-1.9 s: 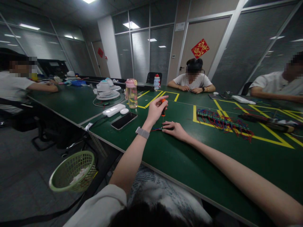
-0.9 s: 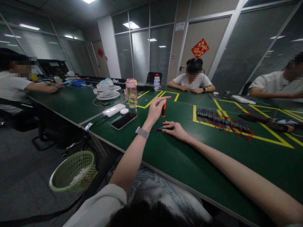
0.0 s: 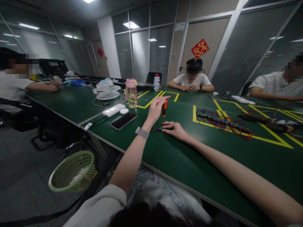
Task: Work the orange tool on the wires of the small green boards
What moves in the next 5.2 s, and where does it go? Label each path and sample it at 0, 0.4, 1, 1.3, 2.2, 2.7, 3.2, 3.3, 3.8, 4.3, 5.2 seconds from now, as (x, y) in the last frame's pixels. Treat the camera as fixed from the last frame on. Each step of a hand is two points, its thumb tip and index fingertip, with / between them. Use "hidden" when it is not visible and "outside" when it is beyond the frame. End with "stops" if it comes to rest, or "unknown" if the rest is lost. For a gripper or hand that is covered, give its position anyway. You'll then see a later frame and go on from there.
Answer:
left hand: (167, 100)/(170, 98) (165, 100)/(170, 96) (169, 102)/(170, 98) (166, 100)/(170, 97) (168, 101)/(171, 97) (170, 102)/(171, 98) (167, 101)/(169, 98) (166, 101)/(169, 97) (164, 103)/(167, 96) (169, 108)/(169, 99) (165, 109)/(164, 100)

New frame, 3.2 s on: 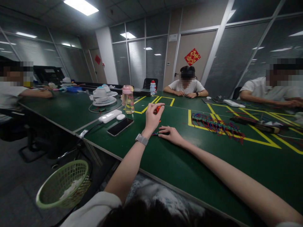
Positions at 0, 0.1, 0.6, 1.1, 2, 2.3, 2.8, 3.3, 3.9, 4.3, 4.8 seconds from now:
left hand: (162, 107)/(164, 104) (161, 107)/(164, 103) (159, 108)/(162, 102) (164, 114)/(164, 105) (161, 114)/(160, 106) (159, 116)/(159, 107) (156, 113)/(158, 107) (160, 108)/(160, 103) (163, 108)/(164, 105) stops

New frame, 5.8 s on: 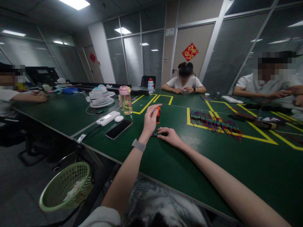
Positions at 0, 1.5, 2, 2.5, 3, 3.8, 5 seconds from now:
orange and black screwdriver: (158, 118) (156, 117) (157, 118) (156, 118) (158, 118) (159, 118) (145, 115)
left hand: (159, 109)/(162, 106) (156, 108)/(158, 103) (159, 110)/(160, 105) (158, 109)/(159, 105) (160, 110)/(161, 104) (160, 111)/(161, 104) (141, 105)/(139, 102)
right hand: (158, 136)/(156, 134) (158, 136)/(156, 134) (158, 136)/(156, 134) (158, 136)/(156, 134) (158, 137)/(156, 134) (158, 136)/(156, 133) (159, 131)/(159, 129)

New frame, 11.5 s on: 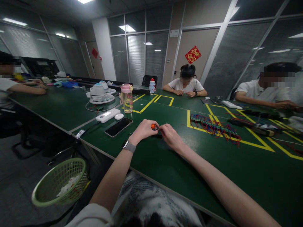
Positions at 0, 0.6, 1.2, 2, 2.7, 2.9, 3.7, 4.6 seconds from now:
orange and black screwdriver: (153, 126) (153, 126) (153, 126) (154, 126) (152, 124) (152, 124) (151, 124) (142, 117)
left hand: (157, 131)/(160, 129) (157, 130)/(159, 128) (157, 131)/(159, 129) (157, 131)/(158, 129) (158, 128)/(157, 128) (158, 128)/(157, 128) (158, 127)/(157, 127) (148, 114)/(148, 116)
right hand: (163, 131)/(158, 132) (163, 130)/(161, 128) (163, 130)/(159, 129) (163, 132)/(156, 128) (162, 131)/(162, 125) (161, 131)/(163, 124) (160, 132)/(161, 126) (157, 132)/(160, 128)

